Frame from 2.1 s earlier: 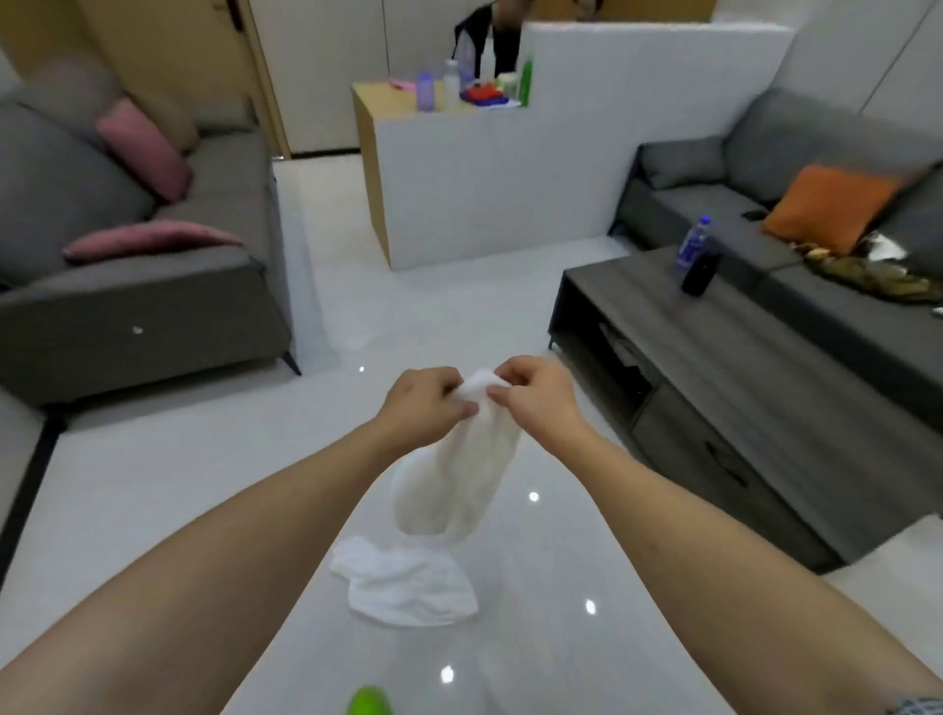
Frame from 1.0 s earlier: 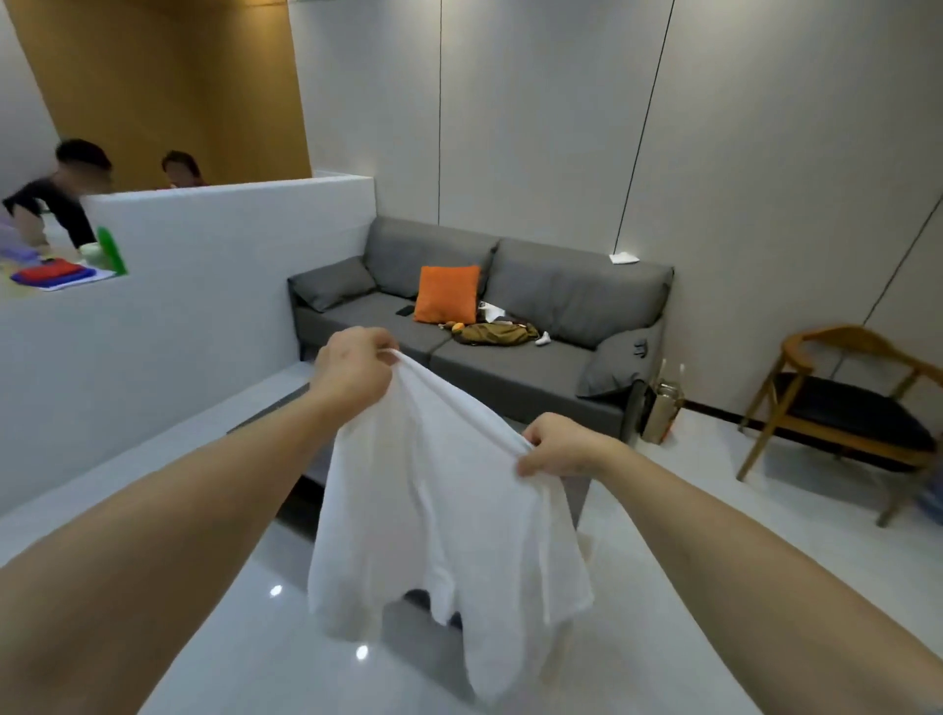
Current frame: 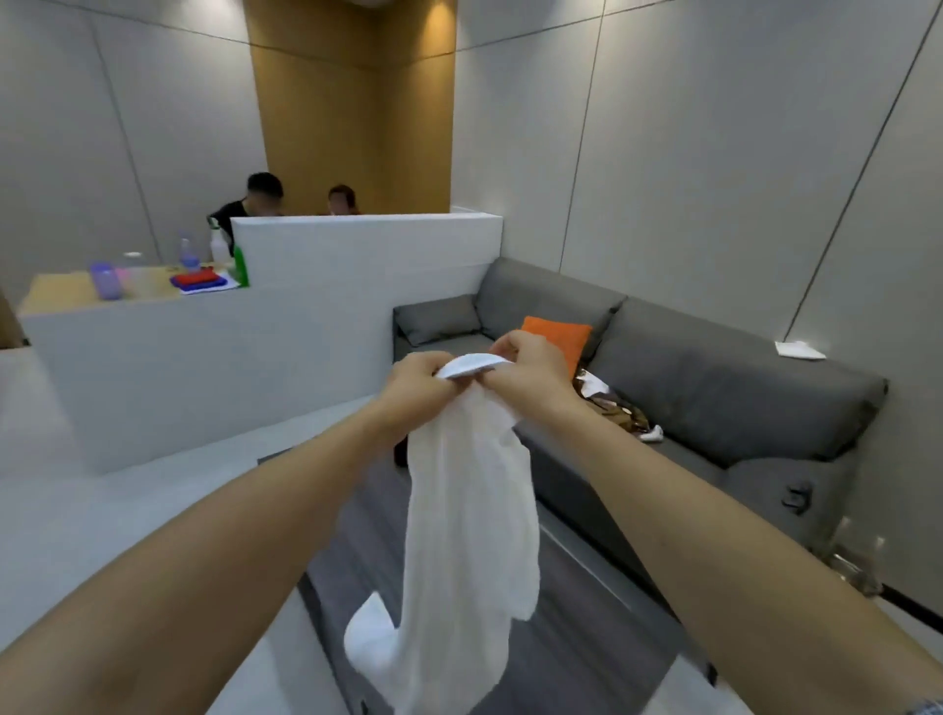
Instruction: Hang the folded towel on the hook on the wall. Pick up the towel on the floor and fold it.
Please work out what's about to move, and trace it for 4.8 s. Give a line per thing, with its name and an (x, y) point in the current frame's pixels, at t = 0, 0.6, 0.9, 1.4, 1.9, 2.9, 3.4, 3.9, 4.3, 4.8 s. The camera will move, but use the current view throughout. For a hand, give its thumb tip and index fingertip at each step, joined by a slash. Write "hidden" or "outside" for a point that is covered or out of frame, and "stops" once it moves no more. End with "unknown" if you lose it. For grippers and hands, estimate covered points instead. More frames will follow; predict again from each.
white towel: (464, 545) (410, 429) (352, 380) (315, 302) (389, 372) (534, 661) (489, 595) (460, 611) (455, 623) (452, 587)
left hand: (465, 374)/(470, 379) (368, 288)/(373, 298) (280, 265)/(288, 275) (231, 224)/(238, 231) (302, 366)/(307, 375) outside (394, 582)/(397, 589) (411, 652)/(401, 666) (481, 711)/outside (447, 643)/(430, 648)
right hand: (480, 375)/(487, 364) (372, 323)/(384, 334) (374, 340)/(395, 342) (384, 259)/(396, 267) (452, 368)/(455, 369) (644, 649)/(637, 656) (531, 530)/(527, 533) (527, 605)/(528, 608) (515, 691)/(519, 708) (484, 615)/(484, 604)

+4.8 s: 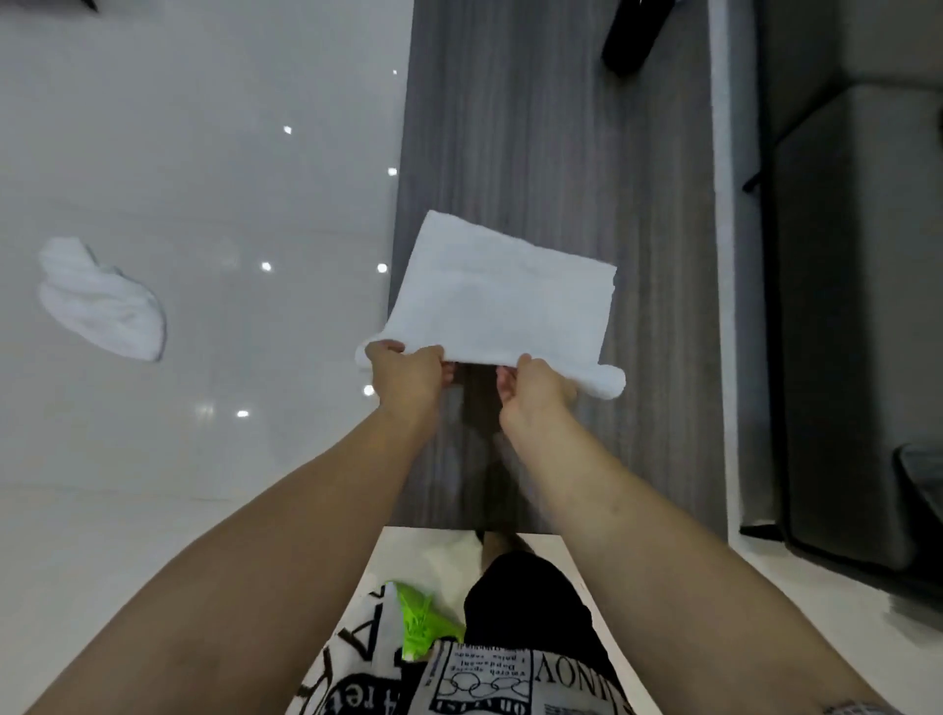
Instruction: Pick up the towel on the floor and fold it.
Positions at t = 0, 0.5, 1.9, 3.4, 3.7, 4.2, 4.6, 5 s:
white towel: (497, 299) outside hidden hidden hidden hidden hidden hidden
right hand: (513, 361)/(524, 348) outside unknown

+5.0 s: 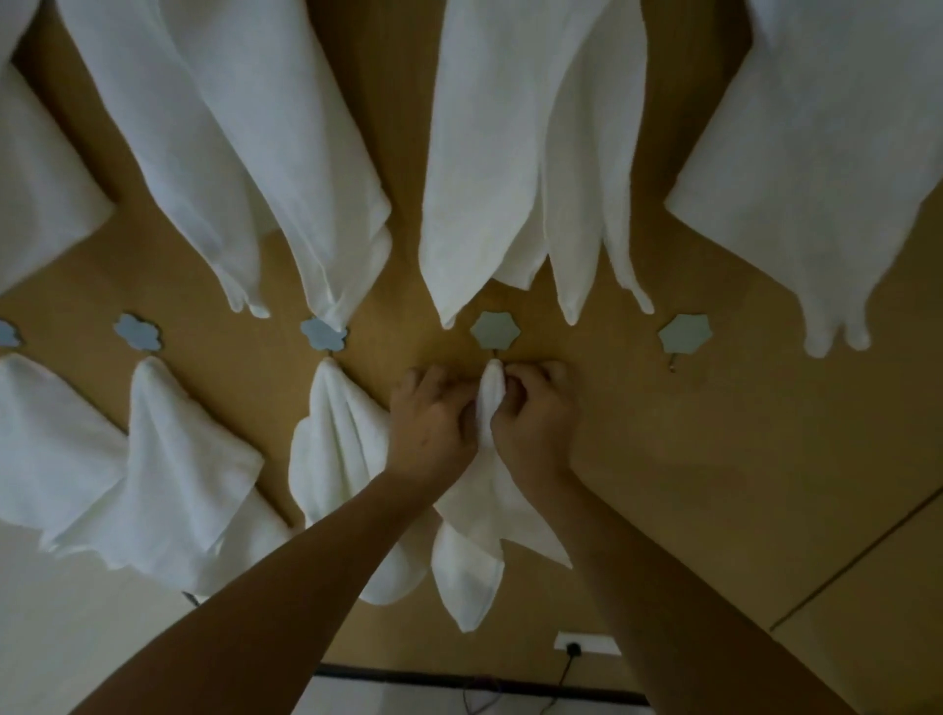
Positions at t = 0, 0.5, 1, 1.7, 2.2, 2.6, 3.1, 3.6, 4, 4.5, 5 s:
white towel: (483, 501) (452, 514) (443, 542) hidden hidden hidden hidden hidden hidden hidden hidden
left hand: (468, 398)/(476, 394) (419, 407)/(433, 400) (427, 487)/(466, 460) unknown
right hand: (507, 371)/(502, 380) (475, 429)/(498, 424) (445, 551)/(564, 531) unknown

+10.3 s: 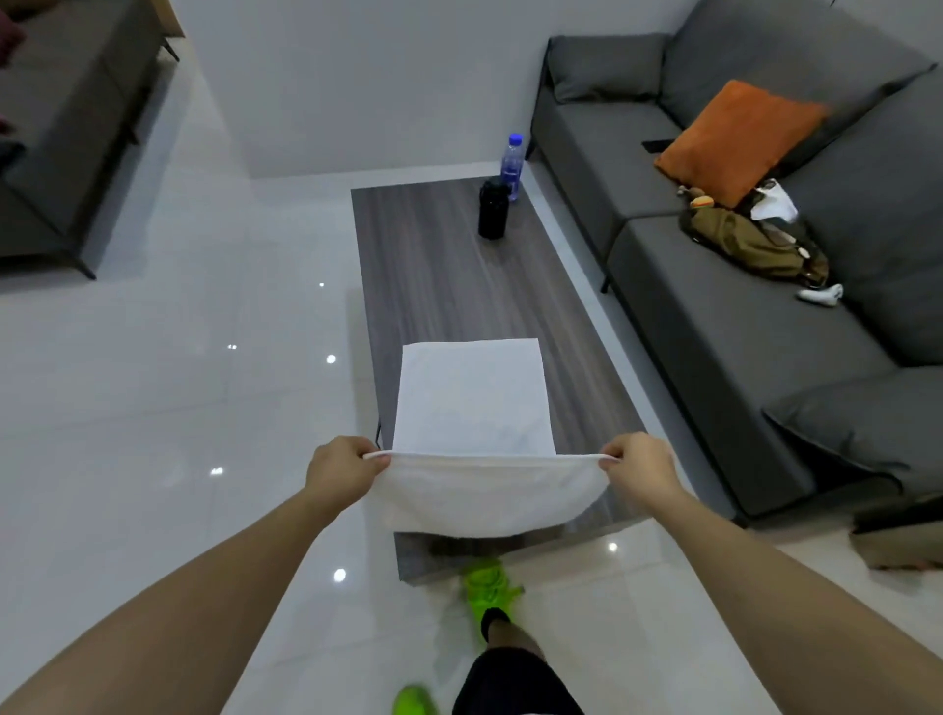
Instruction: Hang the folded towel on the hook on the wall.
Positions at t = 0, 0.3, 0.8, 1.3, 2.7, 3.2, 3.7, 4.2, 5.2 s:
white towel: (474, 442) (486, 400) (481, 375) (476, 392) outside hidden hidden hidden hidden
left hand: (382, 453)/(384, 463) (397, 361)/(397, 376) (410, 359)/(411, 366) (444, 460)/(441, 483) unknown
right hand: (606, 465)/(600, 468) (587, 370)/(582, 374) (562, 357)/(561, 358) (505, 469)/(500, 490) unknown

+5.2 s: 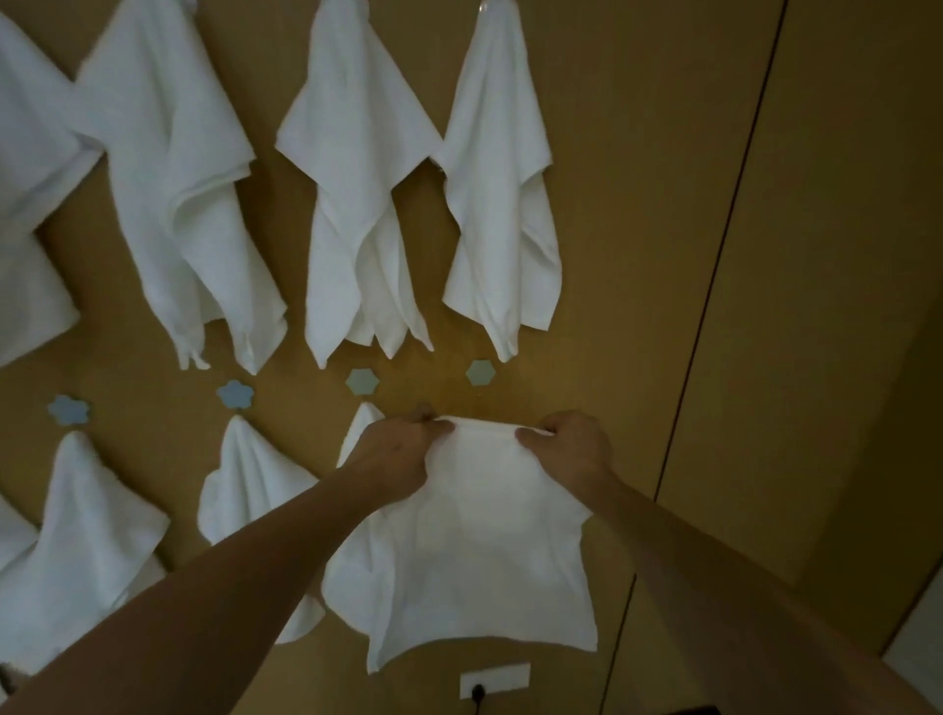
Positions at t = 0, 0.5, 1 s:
white towel: (483, 543) (486, 476) (491, 496)
left hand: (423, 444)/(454, 415) (448, 422)/(457, 399) (459, 467)/(457, 471)
right hand: (520, 427)/(539, 447) (502, 410)/(517, 424) (502, 431)/(505, 435)

